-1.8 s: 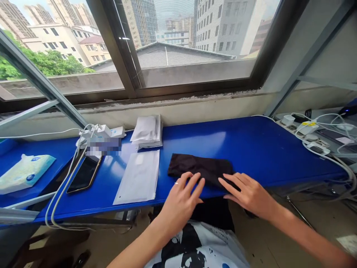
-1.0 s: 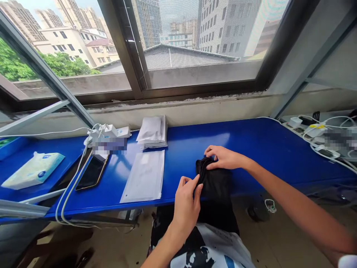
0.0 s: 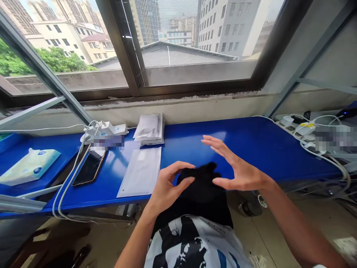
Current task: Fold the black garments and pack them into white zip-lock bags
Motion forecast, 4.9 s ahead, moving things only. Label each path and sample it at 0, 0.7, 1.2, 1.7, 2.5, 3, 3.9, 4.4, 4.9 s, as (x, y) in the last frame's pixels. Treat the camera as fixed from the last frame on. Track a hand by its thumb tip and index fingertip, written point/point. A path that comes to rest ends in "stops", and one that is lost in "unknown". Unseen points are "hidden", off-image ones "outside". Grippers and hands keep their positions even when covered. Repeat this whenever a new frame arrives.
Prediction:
black garment: (201, 184) (213, 171) (216, 190) (195, 190) (217, 178) hidden hidden hidden hidden
white zip-lock bag: (141, 172) (141, 172) (151, 168) (173, 164) (196, 178) (201, 182) (189, 176) (176, 165) (196, 174)
left hand: (195, 177)/(196, 170) (156, 169)/(153, 166) (161, 173)/(163, 167) (172, 178)/(176, 163) (180, 185)/(174, 169) (184, 185)/(183, 178) (182, 181)/(178, 171) (172, 167)/(166, 158) (204, 162)/(210, 158)
right hand: (210, 183)/(202, 146) (217, 168)/(215, 161) (217, 184)/(213, 174) (196, 182)/(194, 175) (204, 182)/(200, 170) (201, 181)/(187, 171) (194, 179)/(188, 165) (202, 164)/(195, 162) (204, 163)/(196, 164)

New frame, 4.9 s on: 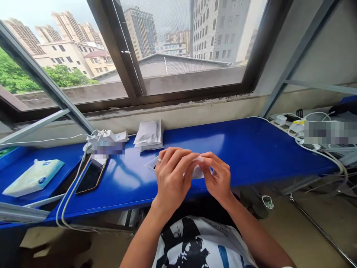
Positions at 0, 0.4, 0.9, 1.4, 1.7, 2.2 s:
white zip-lock bag: (187, 168) (197, 161) (176, 152) (159, 141) (151, 136) (153, 138)
left hand: (198, 160)/(203, 157) (175, 152)/(176, 153) (164, 150)/(163, 147) unknown
right hand: (199, 162)/(192, 164) (224, 150)/(218, 156) (199, 152)/(196, 153) (184, 172)/(180, 174) (152, 130)/(151, 130) (144, 130)/(145, 126)

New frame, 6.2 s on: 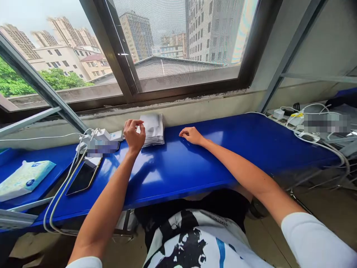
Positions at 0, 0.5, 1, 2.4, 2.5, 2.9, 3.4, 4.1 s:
white zip-lock bag: (152, 127) (152, 127) (152, 127) (152, 127) (152, 127) (152, 127) (151, 128) (178, 130)
left hand: (141, 125)/(144, 124) (148, 130)/(154, 127) (161, 133)/(166, 132) (140, 132)/(138, 127) (138, 132)/(136, 128) (138, 127)/(135, 127) (138, 128)/(136, 129) (170, 136)/(164, 129)
right hand: (184, 136)/(180, 137) (186, 131)/(181, 131) (186, 130)/(181, 131) (191, 133)/(188, 138) (190, 133)/(186, 137) (186, 136)/(182, 139) (187, 137)/(183, 140) (186, 119)/(186, 115)

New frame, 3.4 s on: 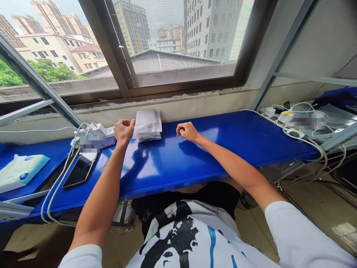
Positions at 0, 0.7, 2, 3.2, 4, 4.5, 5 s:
black garment: hidden hidden hidden (193, 121) (210, 128) (220, 141) (218, 143)
white zip-lock bag: (147, 123) (174, 125) (166, 141) (142, 154) (144, 159) stops
left hand: (134, 123)/(132, 124) (166, 130)/(160, 124) (157, 123)/(155, 121) (135, 148)/(128, 144) (156, 165)/(151, 153) (152, 156)/(149, 147) unknown
right hand: (183, 132)/(178, 135) (181, 115)/(182, 110) (173, 129)/(178, 134) (196, 118)/(203, 123) (218, 96)/(226, 98) (221, 86)/(224, 92) (208, 151)/(199, 145)

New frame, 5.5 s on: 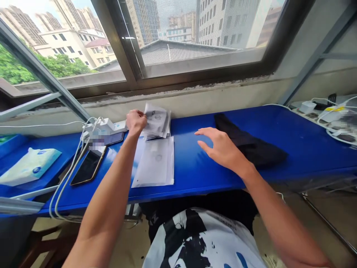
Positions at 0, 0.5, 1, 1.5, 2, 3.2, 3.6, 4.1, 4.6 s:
white zip-lock bag: (156, 121) (194, 158) (204, 204) (216, 238) (179, 190) (154, 162) stops
white zip-lock bag: hidden (154, 125) (154, 125) (154, 125) (154, 125) (154, 125) (154, 125) (154, 125) (162, 114)
left hand: (146, 119)/(144, 117) (180, 163)/(171, 167) (182, 188)/(160, 161) (198, 164)/(200, 169) (147, 142)/(148, 143) (163, 158)/(161, 144) (160, 158)/(161, 145) (150, 122)/(145, 124) unknown
right hand: (199, 142)/(192, 136) (209, 149)/(215, 131) (213, 183)/(212, 152) (202, 160)/(201, 169) (212, 185)/(200, 179) (306, 66)/(305, 72) (234, 117)/(230, 113) (213, 127)/(204, 115) (189, 121)/(184, 119)

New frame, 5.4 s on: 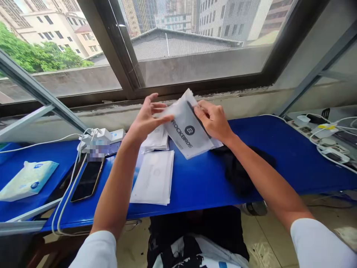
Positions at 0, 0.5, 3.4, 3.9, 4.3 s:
white zip-lock bag: (189, 127) (192, 150) (151, 178) stops
left hand: (176, 120)/(168, 100) (195, 123)/(191, 125) unknown
right hand: (193, 107)/(193, 115) (190, 111)/(198, 123) unknown

